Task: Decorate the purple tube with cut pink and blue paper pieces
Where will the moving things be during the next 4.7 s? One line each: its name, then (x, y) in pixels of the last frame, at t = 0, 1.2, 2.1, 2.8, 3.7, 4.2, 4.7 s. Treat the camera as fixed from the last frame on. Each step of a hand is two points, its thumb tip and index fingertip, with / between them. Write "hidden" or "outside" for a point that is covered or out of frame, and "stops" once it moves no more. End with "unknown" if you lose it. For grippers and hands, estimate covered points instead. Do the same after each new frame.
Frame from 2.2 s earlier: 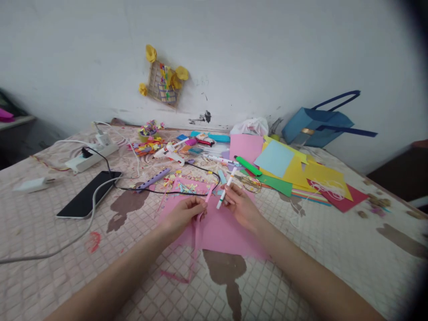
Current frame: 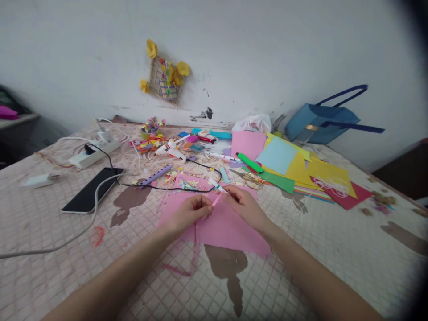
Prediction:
white marker pen: (225, 192) (216, 201) (218, 205) (216, 203) (216, 202) (216, 202) (218, 199)
long pink paper strip: (196, 250) (194, 261) (193, 264) (187, 267) (187, 266) (188, 266) (192, 265)
left hand: (215, 208)/(211, 210) (214, 204)/(211, 209) (216, 211)/(213, 212) (212, 201)/(210, 202) (212, 203)/(211, 199) (212, 202)/(211, 200) (213, 204)/(211, 205)
right hand: (222, 196)/(220, 198) (217, 203)/(212, 201) (217, 205)/(214, 206) (217, 205)/(212, 198) (219, 204)/(210, 201) (218, 206)/(211, 202) (220, 202)/(216, 194)

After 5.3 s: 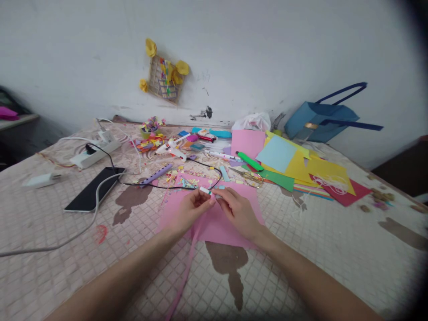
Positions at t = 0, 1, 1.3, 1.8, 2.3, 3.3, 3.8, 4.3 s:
right hand: (221, 201)/(211, 193) (220, 203)/(209, 196) (220, 205)/(210, 196) (219, 204)/(209, 198) (217, 207)/(209, 193) (220, 203)/(211, 195) (218, 205)/(212, 199) (217, 204)/(215, 201)

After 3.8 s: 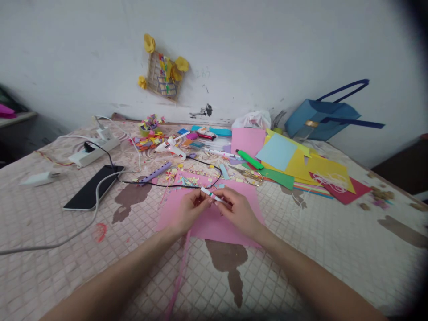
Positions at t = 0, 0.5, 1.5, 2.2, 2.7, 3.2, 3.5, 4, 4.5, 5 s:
long pink paper strip: (183, 262) (183, 263) (184, 262) (183, 261) (183, 259) (184, 256) (183, 254) (195, 248) (189, 256) (189, 257)
right hand: (218, 203)/(211, 197) (216, 202)/(214, 199) (218, 202)/(212, 198) (216, 200)/(217, 211) (217, 201)/(215, 201) (218, 198)/(218, 207) (216, 202)/(216, 206) (218, 198)/(219, 205) (216, 202)/(216, 207) (218, 205)/(211, 201)

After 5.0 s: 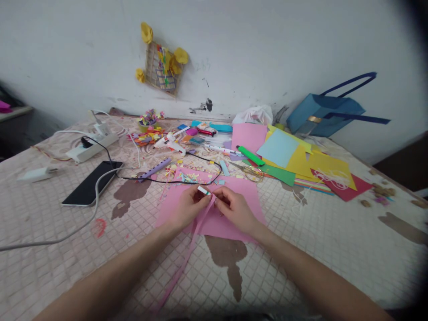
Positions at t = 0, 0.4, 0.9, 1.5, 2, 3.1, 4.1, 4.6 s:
long pink paper strip: (189, 253) (189, 253) (189, 254) (197, 252) (212, 257) (206, 255) (196, 256) (194, 255)
right hand: (218, 202)/(211, 197) (218, 202)/(211, 194) (206, 205)/(208, 211) (210, 203)/(215, 211) (211, 203)/(215, 210) (219, 199)/(207, 191) (217, 198)/(210, 195) (218, 200)/(211, 196)

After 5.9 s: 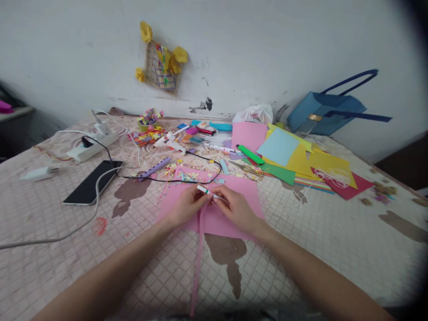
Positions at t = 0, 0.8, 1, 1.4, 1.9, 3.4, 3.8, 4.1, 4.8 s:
long pink paper strip: (199, 254) (191, 252) (192, 251) (195, 247) (194, 246) (191, 244) (191, 241) (194, 240) (193, 236)

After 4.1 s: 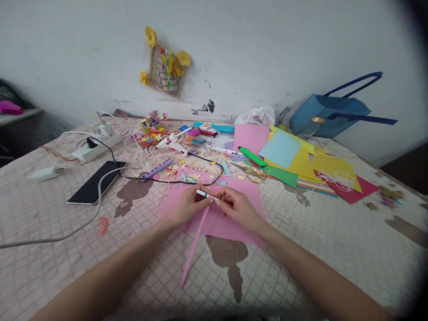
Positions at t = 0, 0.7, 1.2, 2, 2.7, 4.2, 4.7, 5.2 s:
long pink paper strip: (195, 242) (194, 237) (197, 233) (198, 228) (197, 228) (207, 221) stops

